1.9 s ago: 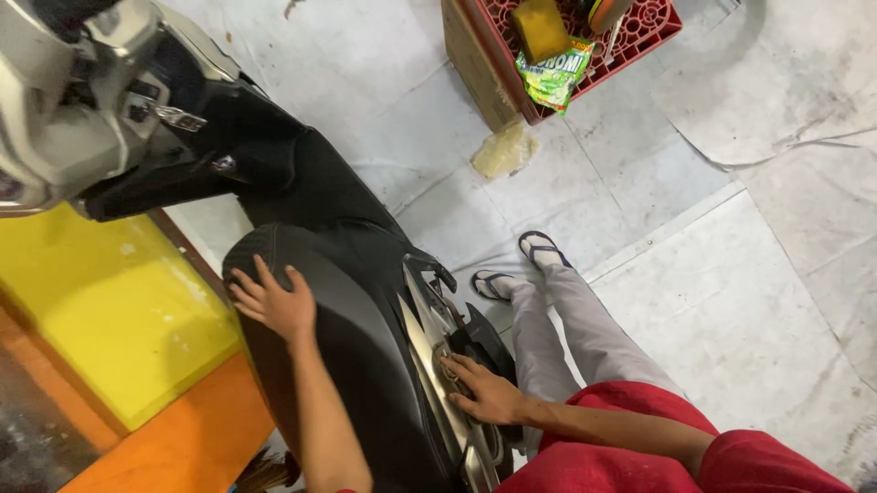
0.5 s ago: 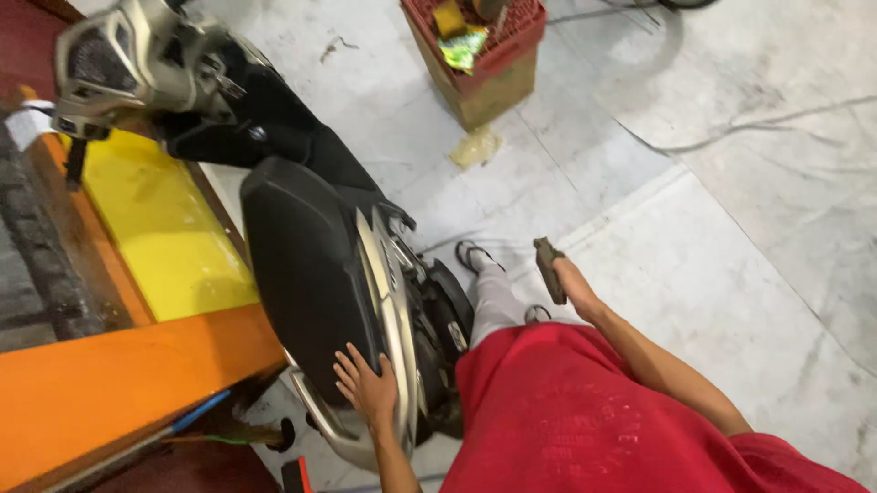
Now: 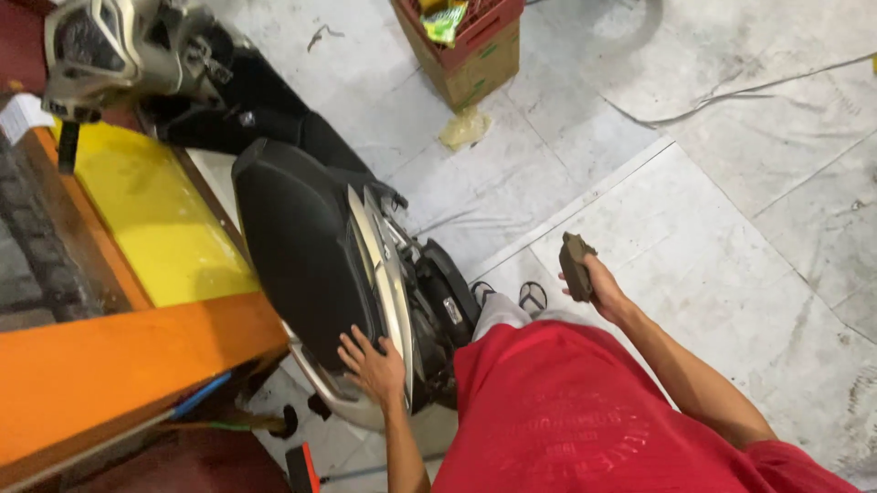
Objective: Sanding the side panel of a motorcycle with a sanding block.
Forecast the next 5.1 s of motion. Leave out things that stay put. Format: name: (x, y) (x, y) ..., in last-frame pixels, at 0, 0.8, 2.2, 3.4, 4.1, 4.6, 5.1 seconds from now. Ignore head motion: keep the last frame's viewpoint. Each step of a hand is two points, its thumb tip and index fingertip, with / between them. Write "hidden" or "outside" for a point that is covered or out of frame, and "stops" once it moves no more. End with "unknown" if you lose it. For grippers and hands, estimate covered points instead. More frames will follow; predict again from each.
olive-brown sanding block: (575, 267) (426, 292) (416, 273) (435, 279) (435, 274) (446, 292) (446, 301)
left hand: (382, 341)/(351, 328) (395, 303)/(365, 290) (377, 272)/(349, 255) (386, 272)/(353, 252) stops
right hand: (582, 255)/(570, 254) (422, 302)/(423, 293) (417, 287)/(422, 272) (433, 279)/(428, 288) (437, 274)/(424, 284) (444, 289)/(437, 303) (444, 303)/(446, 309)

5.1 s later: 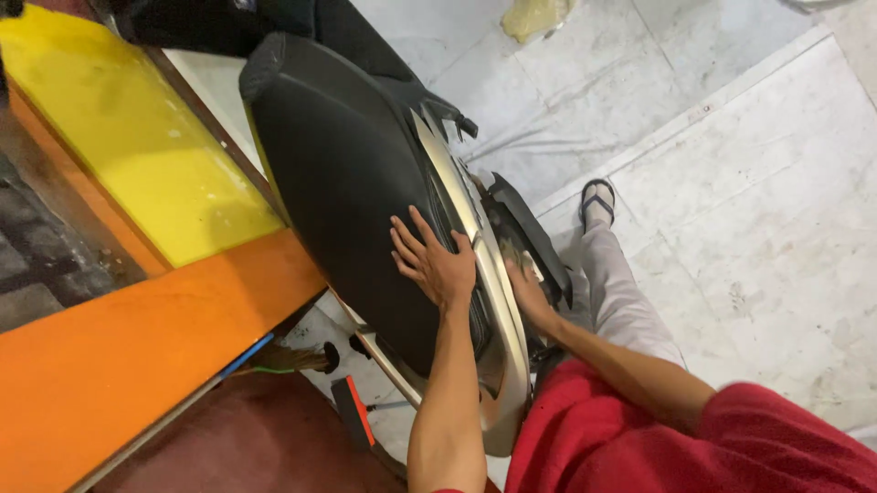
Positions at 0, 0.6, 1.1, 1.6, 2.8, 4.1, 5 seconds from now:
right hand: (510, 260)/(505, 261) (502, 238)/(489, 252) (503, 227)/(492, 245) (507, 244)/(495, 261) (507, 262)/(493, 277) (506, 258)/(493, 267) (507, 248)/(492, 255)

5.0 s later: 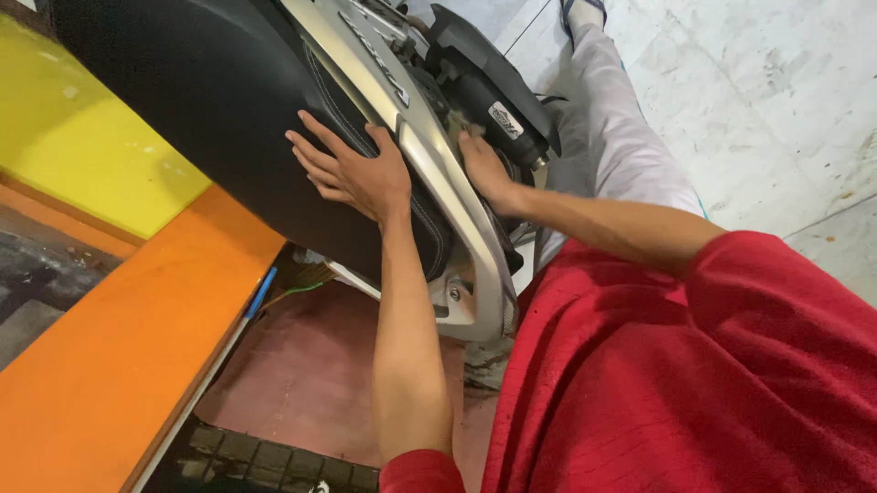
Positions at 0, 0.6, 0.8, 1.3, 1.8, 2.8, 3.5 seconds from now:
olive-brown sanding block: (460, 130) (441, 87) (464, 122) (436, 90) (470, 163) (385, 55) (410, 66)
left hand: (369, 128)/(300, 112) (367, 123)/(299, 112) (365, 123)/(295, 111) (366, 119)/(296, 111) (369, 119)/(297, 110) (365, 115)/(291, 105) (374, 105)/(293, 107)
right hand: (466, 136)/(455, 149) (436, 89)/(423, 113) (461, 124)/(460, 133) (449, 102)/(448, 110) (481, 187)/(467, 165) (403, 72)/(393, 47) (409, 75)/(413, 58)

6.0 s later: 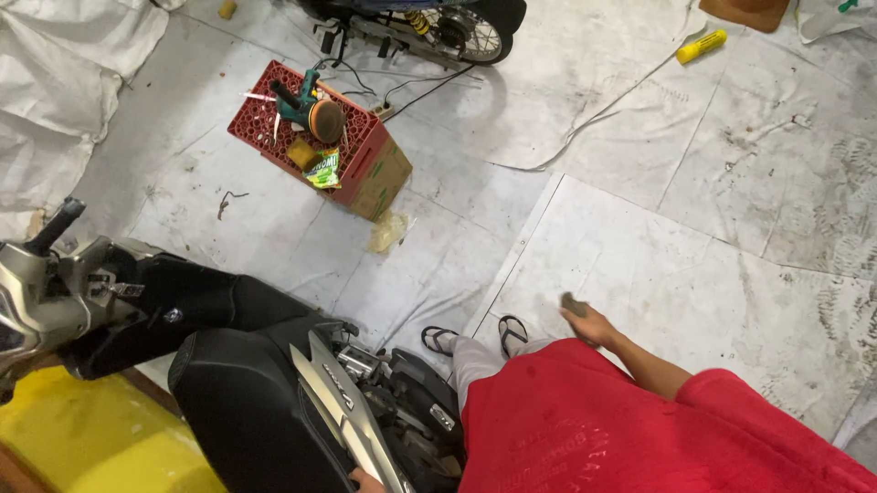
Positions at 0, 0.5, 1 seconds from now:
olive-brown sanding block: (573, 305) (456, 313) (446, 331)
right hand: (559, 308)/(573, 306) (451, 324)/(461, 317) (438, 343)/(456, 351)

